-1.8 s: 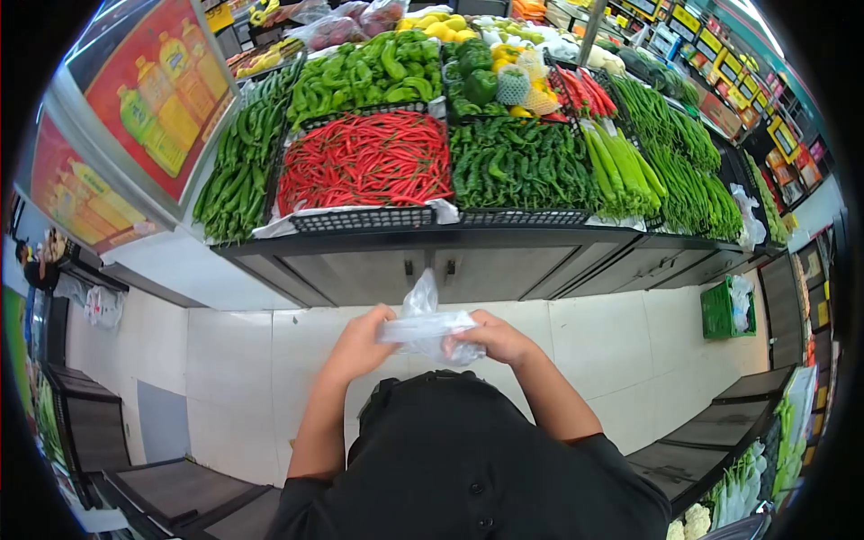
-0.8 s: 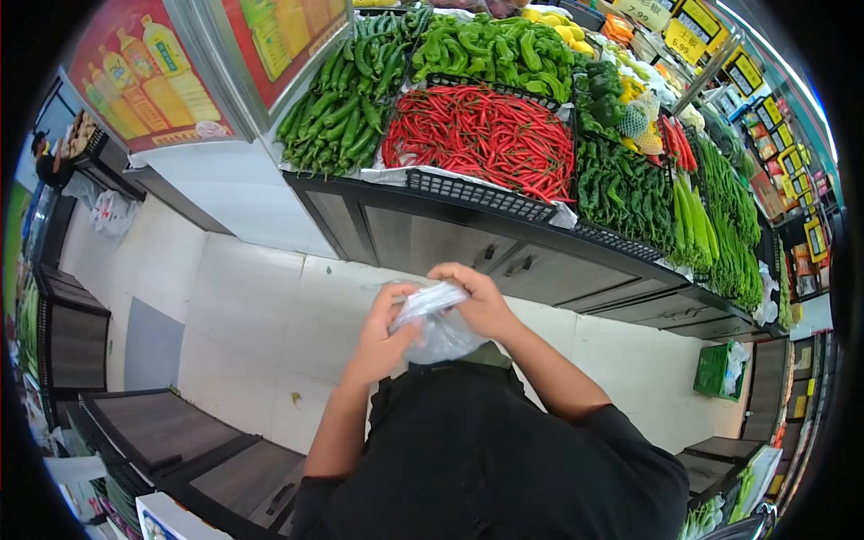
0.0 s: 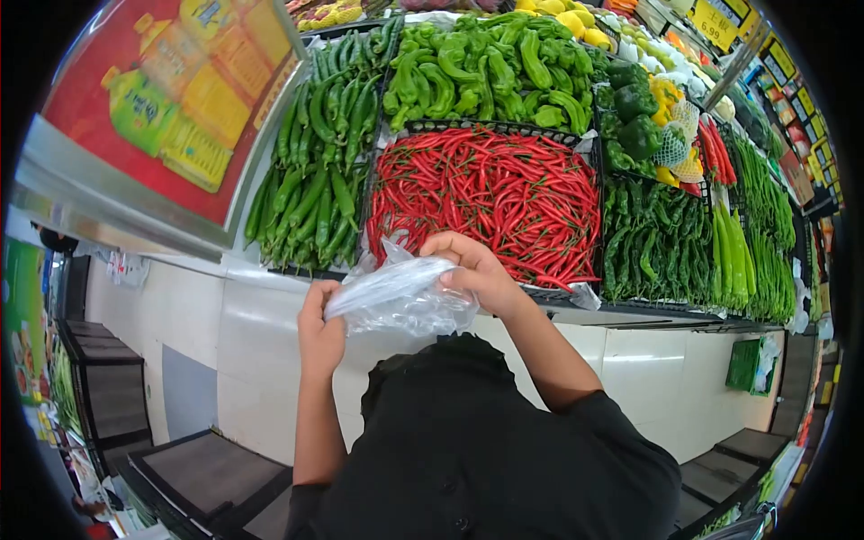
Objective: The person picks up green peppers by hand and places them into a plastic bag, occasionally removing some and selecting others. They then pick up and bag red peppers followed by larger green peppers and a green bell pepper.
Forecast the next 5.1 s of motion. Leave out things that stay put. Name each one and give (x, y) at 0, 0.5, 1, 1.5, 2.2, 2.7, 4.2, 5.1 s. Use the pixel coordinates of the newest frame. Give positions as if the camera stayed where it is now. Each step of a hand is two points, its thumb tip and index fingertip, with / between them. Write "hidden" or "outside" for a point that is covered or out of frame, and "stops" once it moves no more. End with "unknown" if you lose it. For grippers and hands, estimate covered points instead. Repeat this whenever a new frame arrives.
clear plastic bag: (398, 293) (459, 255) (345, 167) (305, 156) (308, 161) (308, 160) (348, 150) (348, 150)
left hand: (340, 303)/(343, 291) (422, 246)/(428, 238) (305, 170)/(314, 174) (291, 182)/(294, 179) (294, 186)/(297, 184) (293, 189)/(297, 187) (431, 98)/(422, 77) (450, 106)/(441, 82)
right hand: (444, 283)/(425, 255) (501, 235)/(499, 226) (422, 205)/(437, 179) (397, 106)/(435, 76) (398, 90)/(435, 61) (401, 92)/(440, 65) (423, 262)/(456, 227) (476, 276)/(485, 247)

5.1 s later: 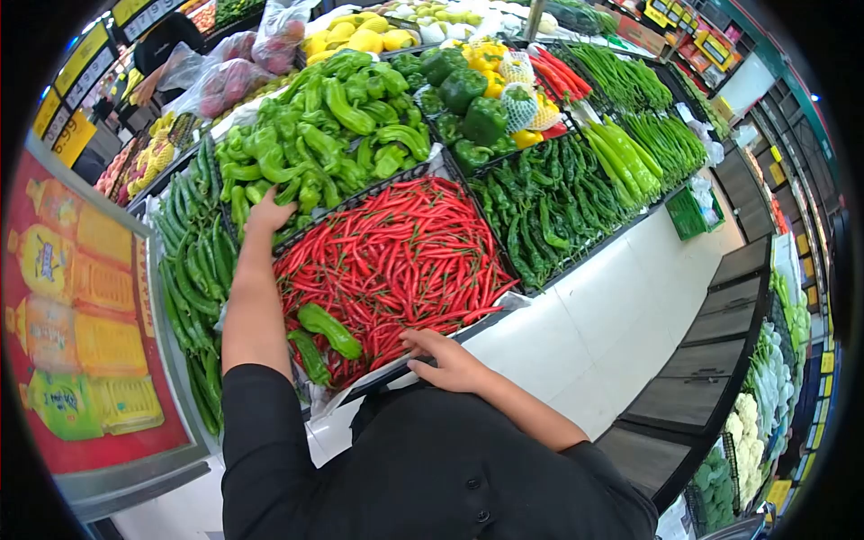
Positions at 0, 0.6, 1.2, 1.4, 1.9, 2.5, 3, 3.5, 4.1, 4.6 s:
bunch of slender green peppers: hidden (258, 191) (328, 244) (360, 275) (382, 314) (374, 318) (354, 321) stops
left hand: (295, 206)/(275, 184) (278, 201)/(260, 180) (333, 290)/(334, 254) (354, 329)/(365, 289) (362, 349)/(374, 305) (342, 347)/(358, 289) (327, 147)/(304, 118) (340, 157)/(327, 131) (309, 138)/(305, 132) (252, 129)/(258, 107)
right hand: (412, 366)/(402, 335) (439, 366)/(432, 342) (375, 374)/(369, 351) (366, 373)/(363, 348) (377, 348)/(388, 316) (374, 353)/(388, 314) (360, 382)/(364, 327) (355, 373)/(335, 339) (370, 374)/(360, 346) (371, 374)/(364, 349)

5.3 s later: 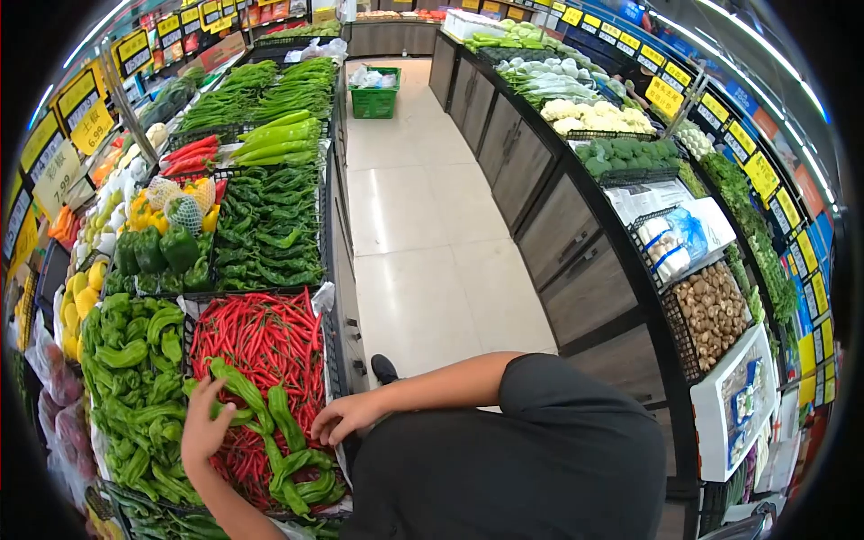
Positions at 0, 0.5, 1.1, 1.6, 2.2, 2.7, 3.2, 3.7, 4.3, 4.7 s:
bunch of large green peppers: hidden hidden hidden hidden (129, 438) (142, 433) (129, 446) (231, 450) (269, 467) (269, 467)
bent wrinkled green pepper: hidden hidden hidden hidden (145, 498) (145, 498) (145, 498) (145, 498) (206, 473) (235, 483)
left hand: (231, 409)/(222, 382) (164, 396)/(139, 394) (166, 419)/(145, 401) (154, 438)/(138, 416) (173, 457)/(140, 448) (174, 450)/(150, 457) (166, 460)/(155, 458) (257, 485)/(227, 466) (216, 492)/(191, 467) (190, 482)/(184, 470)
right hand: (333, 444)/(314, 438) (328, 426)/(312, 423) (326, 421)/(311, 418) (331, 423)/(315, 420) (325, 434)/(311, 432) (325, 435)/(311, 433) (326, 436)/(313, 434) (327, 433)/(312, 431) stops

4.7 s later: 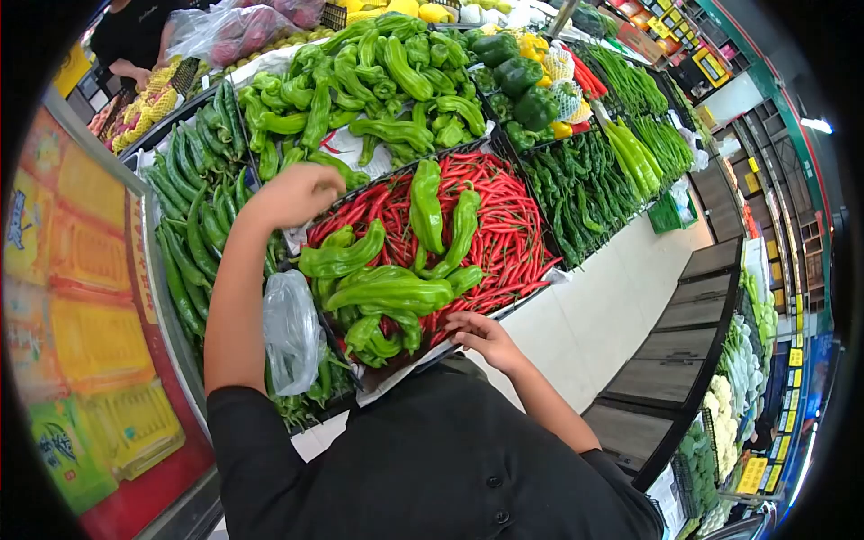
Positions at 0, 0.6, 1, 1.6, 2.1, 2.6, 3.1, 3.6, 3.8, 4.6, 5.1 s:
small red chili: (328, 143) hidden hidden hidden hidden (378, 138) (446, 254) hidden hidden hidden hidden
left hand: (329, 201)/(338, 188) (344, 149)/(344, 139) (347, 156)/(347, 157) (333, 149)/(330, 144) (334, 158)/(332, 150) (376, 145)/(366, 146) (445, 259)/(441, 253) (306, 176)/(291, 154) (293, 177)/(283, 158) (289, 167)/(287, 154) (286, 173)/(288, 149)

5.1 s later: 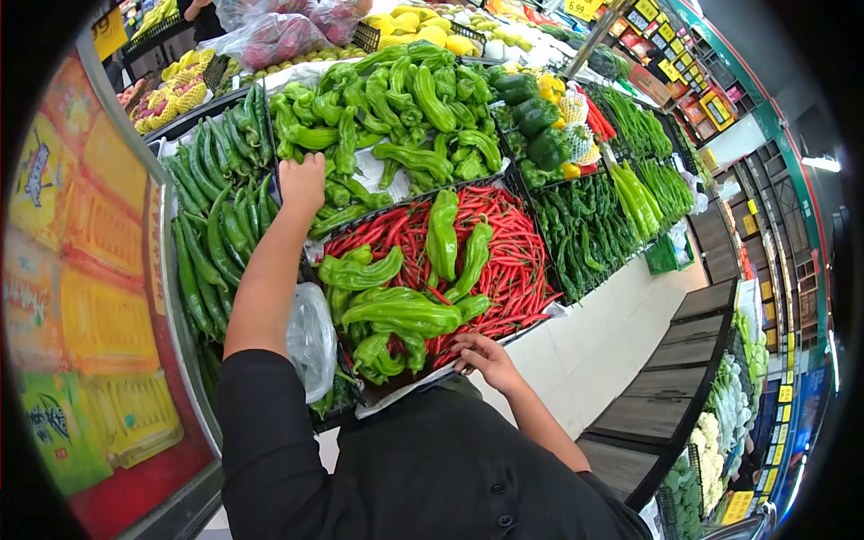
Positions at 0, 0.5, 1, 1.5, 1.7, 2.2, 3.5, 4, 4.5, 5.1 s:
pair of small green peppers: (308, 140) (367, 167) (511, 242) (506, 270) (512, 259) (515, 266) stops
handful of stubby green peppers: hidden hidden hidden hidden hidden (480, 151) (480, 151) (480, 151) (475, 153) (502, 135)
left hand: (309, 185)/(314, 162) (373, 211)/(368, 173) (511, 281)/(514, 249) (465, 278)/(471, 255) (431, 289)/(432, 265) (408, 331)/(408, 301) (418, 365)/(404, 340) (425, 366)/(407, 342) (415, 361)/(402, 334) (391, 375)/(386, 342)
right hand: (463, 352)/(455, 339) (462, 350)/(454, 338) (508, 312)/(508, 286) (512, 292)/(517, 269) (528, 274)/(543, 257) (542, 263)/(539, 251) (479, 150)/(473, 143) (497, 148)/(497, 145) (476, 174)/(462, 137) (496, 131)/(497, 120)

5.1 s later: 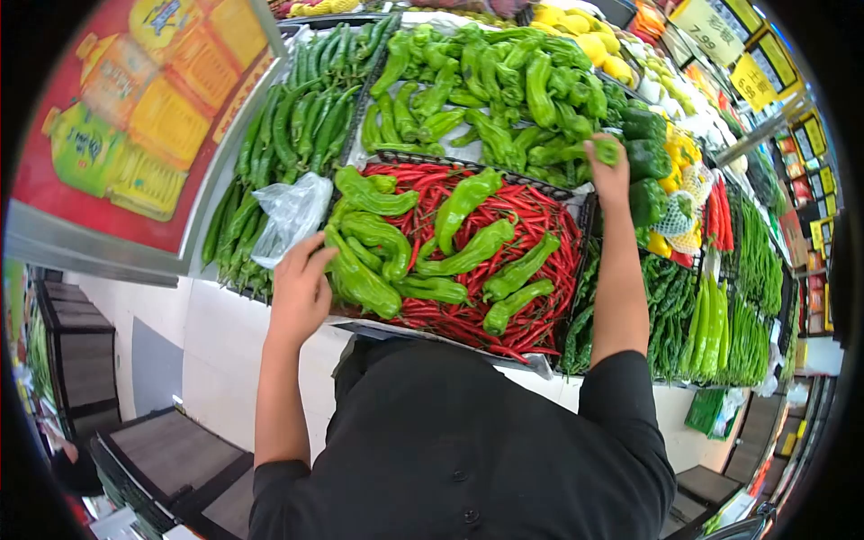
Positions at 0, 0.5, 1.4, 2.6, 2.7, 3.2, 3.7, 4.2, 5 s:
clear plastic bag: (290, 216) (285, 207) (309, 196) (360, 210) (360, 213) (314, 204) (298, 200) (284, 177) (267, 201)
handful of stubby green peppers: (587, 151) (585, 206) (342, 242) (338, 231) (327, 227) (309, 204) (280, 204) (279, 185) (267, 213)
left hand: (316, 281)/(327, 249) (264, 237)/(264, 221) (299, 228)/(279, 161) (315, 201)/(327, 181) (317, 207)/(329, 195) (274, 195)/(294, 182) (235, 187)/(260, 174) (209, 182)/(237, 167) (216, 208)/(240, 194)
right hand: (586, 146)/(595, 136) (598, 208)/(589, 179) (326, 258)/(328, 227) (355, 247)/(350, 188) (350, 235)/(360, 170) (336, 213)/(346, 157) (340, 178)/(347, 177) (308, 160)/(322, 112) (479, 164)/(498, 126)

